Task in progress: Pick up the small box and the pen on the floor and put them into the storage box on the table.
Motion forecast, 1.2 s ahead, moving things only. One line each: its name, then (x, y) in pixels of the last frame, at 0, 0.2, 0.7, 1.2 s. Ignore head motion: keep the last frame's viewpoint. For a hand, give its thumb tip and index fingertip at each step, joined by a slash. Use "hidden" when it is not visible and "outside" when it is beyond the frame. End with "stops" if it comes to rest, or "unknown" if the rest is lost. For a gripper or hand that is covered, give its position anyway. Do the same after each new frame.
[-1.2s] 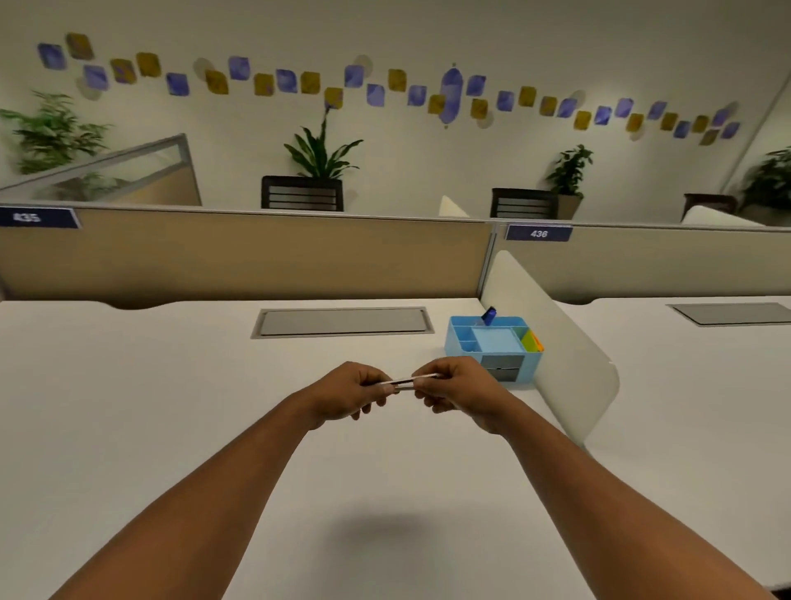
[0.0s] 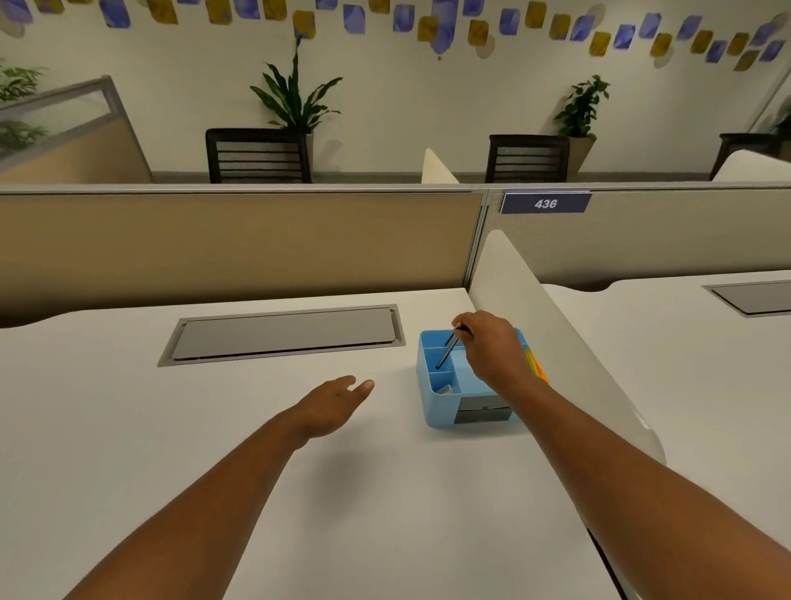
left hand: (372, 377)/(356, 374) (362, 383)/(348, 383) (363, 384)/(352, 383) (329, 398)/(318, 396)
right hand: (463, 333)/(457, 324) (455, 350)/(446, 338) (463, 346)/(448, 336) (468, 325)/(467, 330)

